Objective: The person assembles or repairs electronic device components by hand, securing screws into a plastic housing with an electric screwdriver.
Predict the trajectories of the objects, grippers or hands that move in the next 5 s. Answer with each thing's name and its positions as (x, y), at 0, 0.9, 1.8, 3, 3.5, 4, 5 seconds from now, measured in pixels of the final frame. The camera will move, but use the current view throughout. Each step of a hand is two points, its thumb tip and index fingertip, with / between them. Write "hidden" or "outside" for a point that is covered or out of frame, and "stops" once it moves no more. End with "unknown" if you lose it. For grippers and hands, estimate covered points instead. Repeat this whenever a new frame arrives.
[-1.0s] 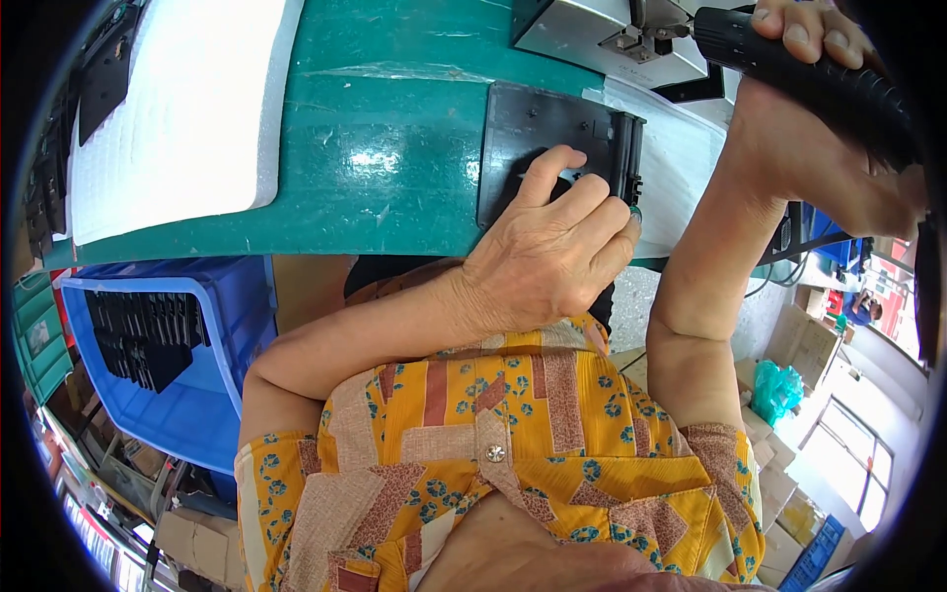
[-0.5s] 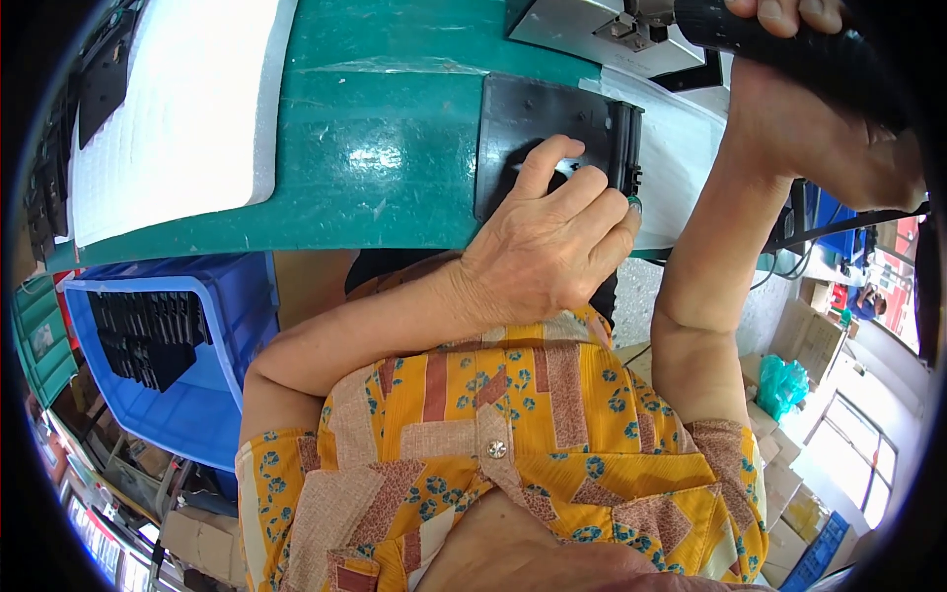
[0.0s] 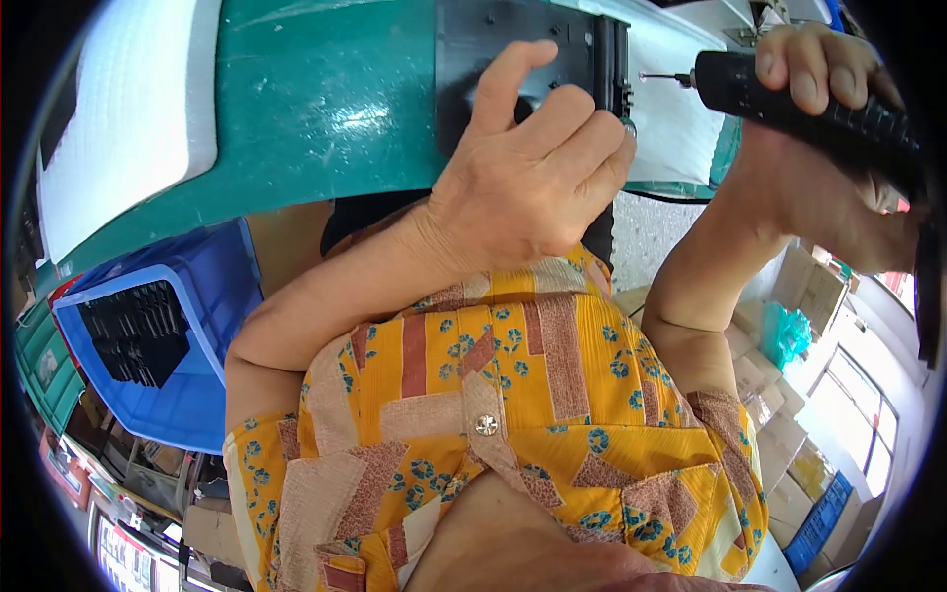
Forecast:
black electric screwdriver: (806, 112) (793, 155) (780, 158) hidden hidden outside (777, 185)
left hand: (591, 169)/(619, 144) (608, 167)/(612, 149) (601, 174)/(608, 155) (608, 166)/(615, 158) (614, 167)/(615, 167) (613, 172)/(621, 162) (596, 120)/(641, 103)
right hand: (895, 269)/(874, 136) (885, 305)/(873, 167) (895, 306)/(856, 157) unknown

